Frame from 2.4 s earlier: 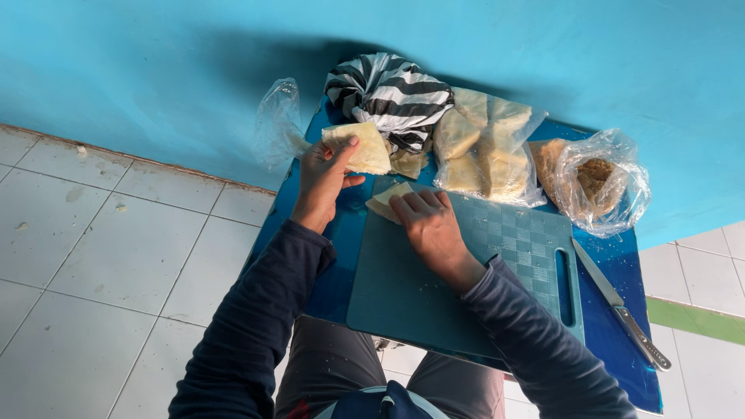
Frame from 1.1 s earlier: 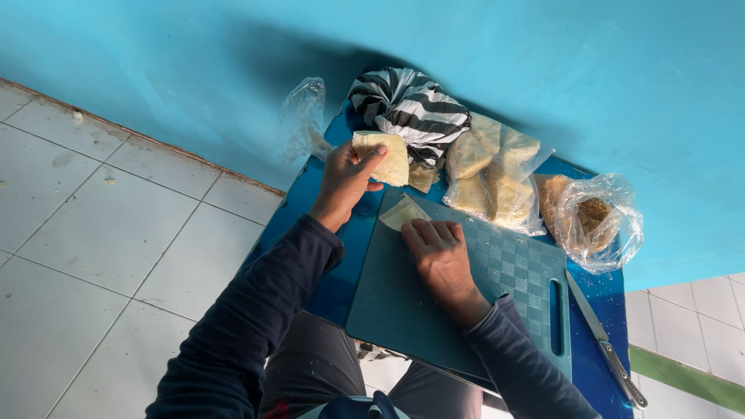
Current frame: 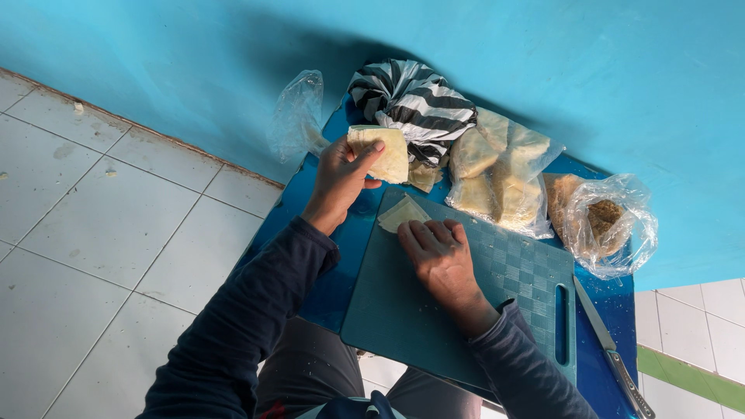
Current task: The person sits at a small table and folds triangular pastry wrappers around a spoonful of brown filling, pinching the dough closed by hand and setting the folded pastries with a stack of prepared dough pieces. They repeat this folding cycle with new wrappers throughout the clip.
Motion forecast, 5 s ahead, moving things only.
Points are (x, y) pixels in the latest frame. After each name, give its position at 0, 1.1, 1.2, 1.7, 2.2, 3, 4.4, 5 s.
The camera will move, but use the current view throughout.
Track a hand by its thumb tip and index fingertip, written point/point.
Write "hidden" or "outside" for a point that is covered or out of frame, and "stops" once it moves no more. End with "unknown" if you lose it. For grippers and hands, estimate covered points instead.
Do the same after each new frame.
stack of pale pastry wrappers: (381, 152) (423, 198) (423, 201) (415, 211) (385, 164) (388, 166) (418, 207) (420, 207)
thin triangular pastry wrapper: (403, 216) (415, 239) (415, 239) (415, 239) (415, 239) hidden hidden hidden
thin triangular pastry wrapper: hidden (441, 222) (441, 219) (453, 213) (451, 207) (407, 226) (423, 252) (423, 252)
left hand: (381, 143)/(380, 142) (425, 213)/(426, 195) (426, 213)/(427, 195) (428, 209)/(422, 198) (381, 151)/(383, 150) (385, 152)/(388, 150) (421, 208)/(421, 193) (427, 222)/(429, 197)
right hand: (413, 243)/(404, 224) (427, 229)/(444, 214) (437, 225)/(446, 216) (444, 221)/(443, 213) (446, 212)/(445, 206) (406, 255)/(398, 234) (451, 221)/(448, 212) (443, 229)/(441, 223)

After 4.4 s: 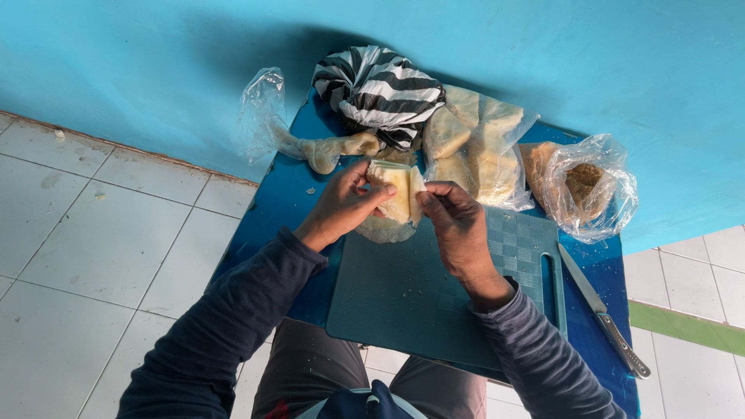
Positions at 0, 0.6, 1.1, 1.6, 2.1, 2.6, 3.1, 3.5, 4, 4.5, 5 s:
stack of pale pastry wrappers: (391, 190) (392, 190) (390, 195) (390, 198) (358, 158) (361, 158) (357, 157) (359, 154) (359, 153) (361, 155) (388, 182)
thin triangular pastry wrapper: (416, 192) (411, 193) (415, 198) (415, 201) (433, 190) (422, 202) (386, 210) (374, 216) (373, 214) (369, 217) (376, 230)
left hand: (394, 190)/(394, 176) (400, 204)/(400, 179) (397, 201)/(394, 183) (397, 205)/(391, 188) (354, 155)/(352, 142) (356, 155)/(353, 142) (354, 152)/(352, 139) (356, 151)/(352, 139) (356, 150)/(352, 138) (358, 152)/(355, 140) (396, 196)/(396, 174)
right hand: (425, 199)/(421, 192) (417, 208)/(416, 203) (430, 194)/(423, 195) (421, 203)/(421, 196) (442, 186)/(438, 180) (437, 194)/(433, 189) (403, 200)/(405, 194) (378, 234)/(373, 220) (379, 245)/(369, 225) (371, 243)/(367, 227) (394, 214)/(413, 194)

